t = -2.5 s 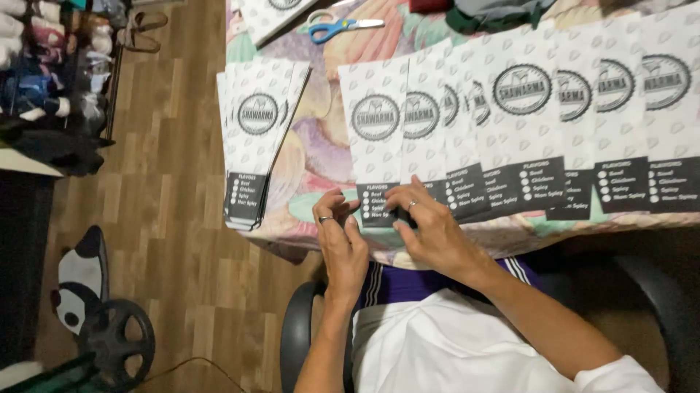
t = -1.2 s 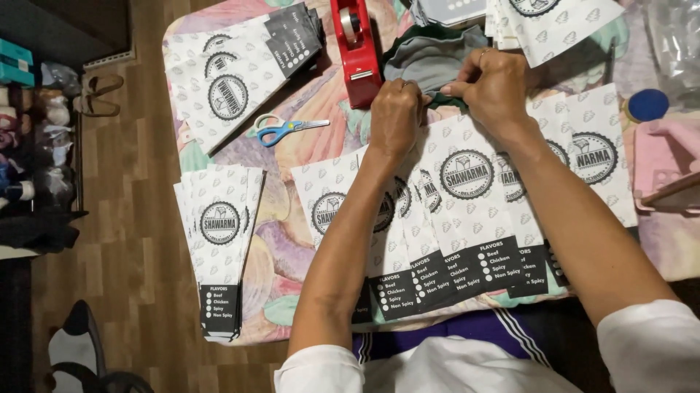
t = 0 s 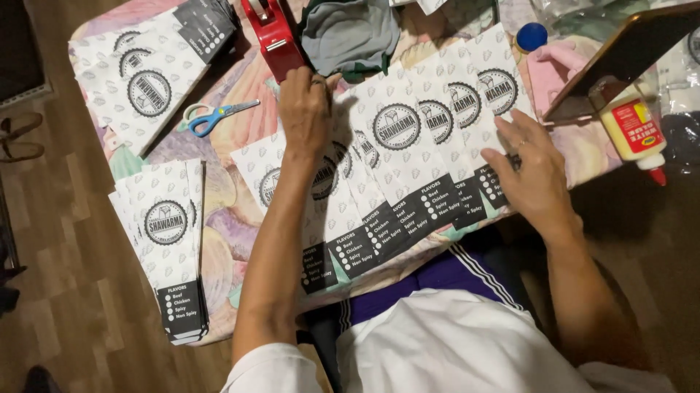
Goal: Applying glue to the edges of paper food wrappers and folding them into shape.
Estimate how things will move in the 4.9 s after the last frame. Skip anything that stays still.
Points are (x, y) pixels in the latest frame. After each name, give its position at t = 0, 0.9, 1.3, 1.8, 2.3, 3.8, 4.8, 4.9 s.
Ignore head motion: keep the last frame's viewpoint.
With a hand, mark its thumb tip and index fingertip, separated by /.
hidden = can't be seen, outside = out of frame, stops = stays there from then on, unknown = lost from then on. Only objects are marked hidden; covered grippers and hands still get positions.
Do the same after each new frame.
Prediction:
batch of white shawarma wrappers: (402, 169) (388, 163) (386, 160) (365, 175) (358, 182) (344, 171) (378, 173) (377, 177)
left hand: (358, 98)/(322, 95) (337, 195)/(280, 185) (335, 191)/(280, 191) (336, 191)/(302, 186) (341, 195)/(306, 184) (376, 176)/(330, 152) (334, 206)/(278, 177) (338, 208)/(279, 177)
right hand: (488, 153)/(500, 120) (434, 166)/(481, 106) (456, 160)/(466, 114) (394, 194)/(404, 135) (364, 199)/(386, 130) (412, 177)/(414, 154) (487, 127)/(467, 103) (491, 118)/(457, 96)

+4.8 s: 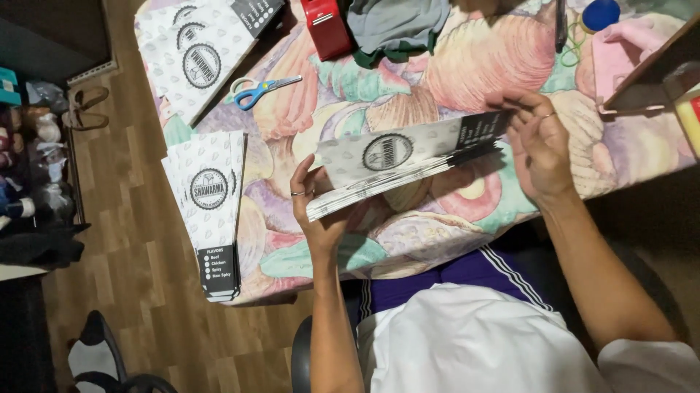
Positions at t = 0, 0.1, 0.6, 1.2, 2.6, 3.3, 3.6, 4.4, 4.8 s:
batch of white shawarma wrappers: (407, 162) (405, 166) (407, 168) (406, 168) (401, 167) (397, 167) (404, 177) (427, 210) (380, 296)
left hand: (360, 192)/(309, 159) (364, 194)/(310, 160) (359, 187)/(313, 163) (358, 188)/(314, 162) (351, 188)/(319, 161) (354, 182)/(318, 166) (356, 196)/(316, 172) (349, 217)/(303, 183) (537, 352)/(510, 276)
right hand: (528, 121)/(508, 95) (532, 111)/(498, 87) (503, 135)/(502, 124) (501, 124)/(501, 118) (514, 134)/(514, 130) (488, 140)/(487, 101) (478, 160)/(480, 142) (529, 188)/(552, 140) (543, 281)/(554, 238)

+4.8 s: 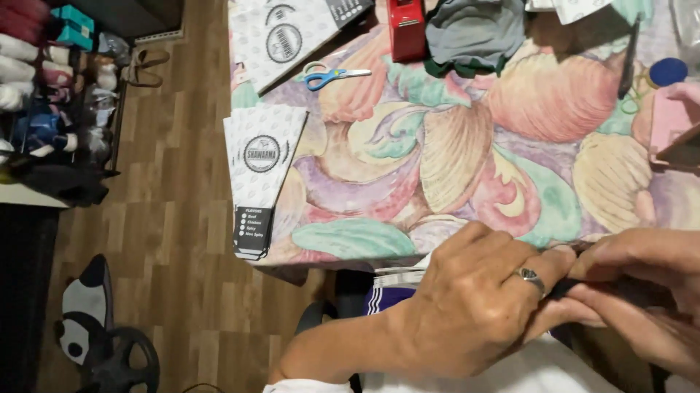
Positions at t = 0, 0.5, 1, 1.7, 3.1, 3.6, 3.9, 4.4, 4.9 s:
batch of white shawarma wrappers: (421, 271) (483, 294) (429, 273) (429, 248) (404, 194) (345, 52) (317, 60) (273, 73) (273, 73)
pile of white shawarma wrappers: (256, 181) (256, 181) (256, 181) (256, 181) (256, 181) (258, 179) (261, 179) (271, 185) (267, 184)
white shawarma wrapper: (258, 179) (258, 179) (258, 179) (258, 179) (258, 179) (263, 176) (268, 176) (289, 178) (344, 172)
left hand: (593, 315)/(569, 256) (486, 284)/(469, 291) (413, 254)/(412, 263) (429, 222)/(427, 227) (362, 214)/(339, 193) (241, 214)/(241, 225) (280, 209)/(239, 202) (285, 232)/(271, 199) (412, 217)/(380, 191)
right hand: (575, 294)/(596, 254) (484, 298)/(510, 288) (453, 270)/(432, 229) (446, 243)/(422, 206) (474, 177)/(465, 161) (435, 26)/(446, 7) unknown

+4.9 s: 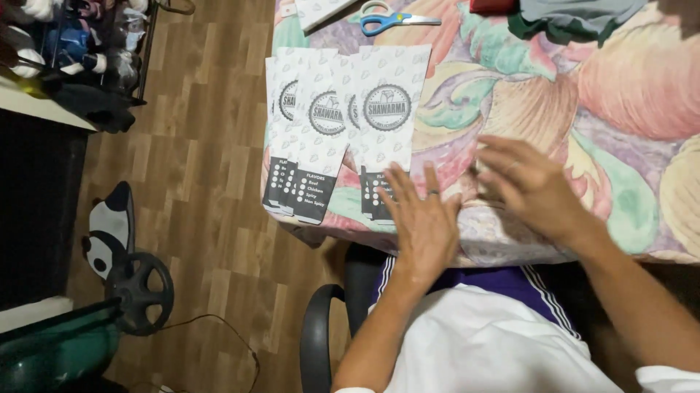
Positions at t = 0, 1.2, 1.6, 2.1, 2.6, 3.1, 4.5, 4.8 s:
white shawarma wrapper: (386, 133) (572, 136) (610, 141) (617, 141) (604, 132) (607, 150) (615, 150) (693, 149)
white shawarma wrapper: hidden (424, 130) (511, 142) (512, 146) (512, 146) (512, 146) (517, 147) (547, 149)
left hand: (458, 195)/(427, 160) (414, 175)/(393, 158) (504, 194)/(505, 186) (565, 248)/(565, 239) (565, 243)/(567, 231) (561, 247)/(562, 240) (524, 240)/(545, 224) (518, 243)/(561, 208)
right hand: (483, 176)/(475, 155) (537, 254)/(545, 219) (558, 252)/(569, 224) (578, 251)/(585, 240) (582, 263)/(574, 248) (586, 248)/(585, 247) (574, 239)/(577, 222) (654, 241)/(657, 224)

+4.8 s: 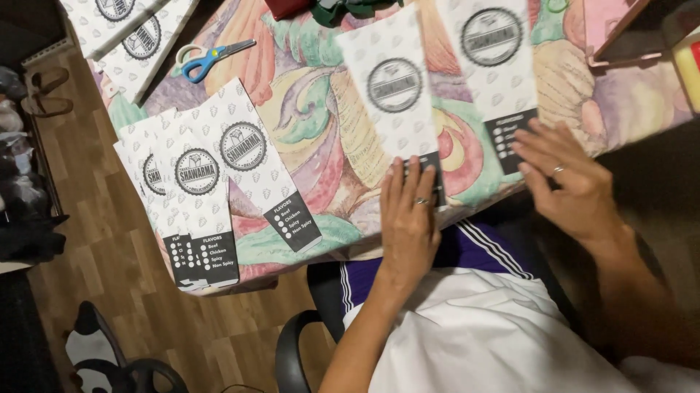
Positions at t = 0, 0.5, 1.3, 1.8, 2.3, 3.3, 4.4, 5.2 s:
white shawarma wrapper: (501, 70) (528, 59) (528, 59) (528, 59) (528, 59) (539, 60) (536, 68) (536, 68)
white shawarma wrapper: (402, 115) (441, 98) (437, 96) (438, 96) (441, 95) (479, 80) stops
white shawarma wrapper: (259, 170) (259, 170) (259, 170) (259, 170) (259, 170) (259, 170) (426, 94) (426, 99)
left hand: (419, 212)/(429, 168) (460, 202)/(457, 190) (458, 188)/(455, 186) (449, 189)/(454, 182) (445, 189)/(454, 177) (442, 198)/(449, 163) (447, 199)/(441, 184) (452, 197)/(452, 193)
right hand: (522, 161)/(514, 146) (476, 200)/(476, 185) (472, 184)/(481, 185) (462, 187)/(476, 172) (485, 173)/(476, 173) (562, 149)/(565, 133) (483, 188)/(483, 176) (465, 190)/(467, 187)

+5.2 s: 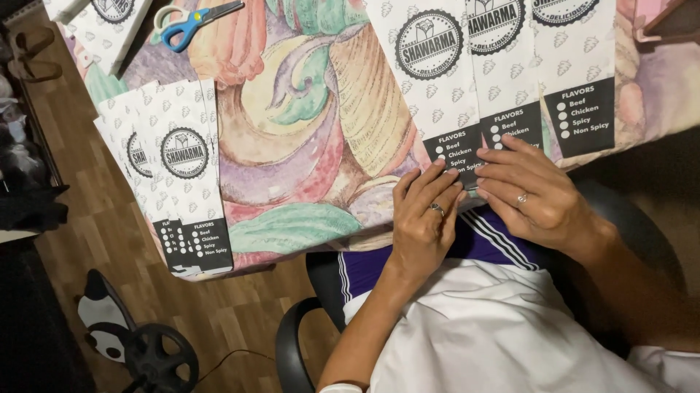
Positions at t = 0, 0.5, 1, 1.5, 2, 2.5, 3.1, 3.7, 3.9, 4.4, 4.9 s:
white shawarma wrapper: (573, 48) (573, 48) (573, 48) (573, 48) (591, 36) (572, 46) (531, 75) stops
white shawarma wrapper: (192, 181) (192, 181) (192, 181) (192, 181) (192, 181) (192, 181) (231, 155) (350, 114) (378, 103) (395, 94) (397, 97)
thin bunch of shawarma wrappers: hidden hidden hidden hidden hidden hidden (208, 165) (240, 143) stops
left hand: (462, 193)/(463, 188) (462, 193)/(462, 188) (448, 187)/(457, 177) (462, 181)/(455, 180) (443, 211)/(479, 155) (436, 197)/(465, 158) (257, 194)/(219, 177) (399, 172)/(372, 143) (411, 170)/(389, 133) (418, 189)/(412, 169) (428, 211)/(424, 200)
right hand: (477, 187)/(479, 183) (484, 184)/(485, 187) (483, 173)/(487, 179) (490, 171)/(486, 178) (525, 161)/(518, 149) (516, 166)/(507, 156) (484, 171)/(474, 163) (487, 177)/(476, 165) (487, 178)/(480, 161) (478, 185)/(471, 171) (446, 207)/(440, 199)

